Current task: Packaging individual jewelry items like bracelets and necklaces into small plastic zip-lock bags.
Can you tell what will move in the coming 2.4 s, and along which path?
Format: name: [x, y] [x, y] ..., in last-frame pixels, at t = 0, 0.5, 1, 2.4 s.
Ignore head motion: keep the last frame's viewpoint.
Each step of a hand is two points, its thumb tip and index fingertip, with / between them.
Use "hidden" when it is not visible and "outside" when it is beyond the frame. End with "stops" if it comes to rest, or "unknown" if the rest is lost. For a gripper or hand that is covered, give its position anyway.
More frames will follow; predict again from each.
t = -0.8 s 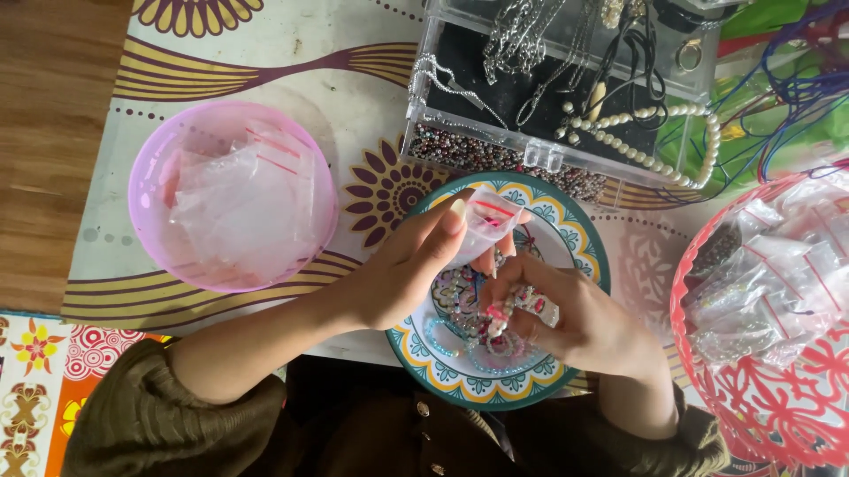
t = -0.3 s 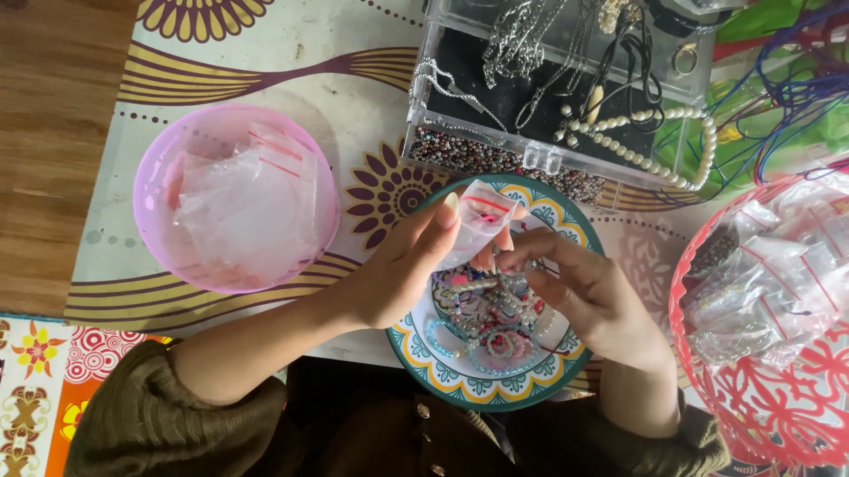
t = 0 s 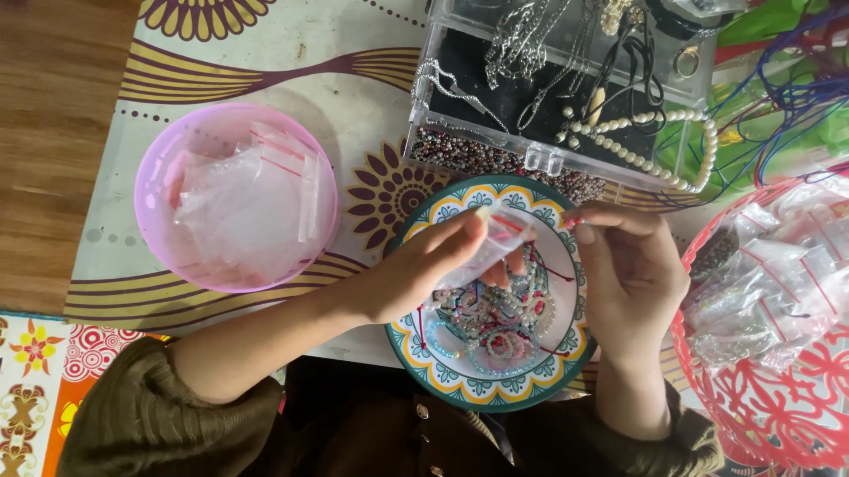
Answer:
small clear zip-lock bag with red strip: [488, 245] [511, 271] [464, 227] [497, 255]
beaded bracelet with red cord: [520, 233] [489, 234] [452, 235] hidden
left hand: [475, 224]/[531, 236] [497, 261]/[527, 285] [414, 176]/[526, 191] [497, 238]/[516, 234]
right hand: [581, 233]/[594, 217] [532, 273]/[535, 256] [543, 273]/[521, 256] [515, 255]/[521, 238]

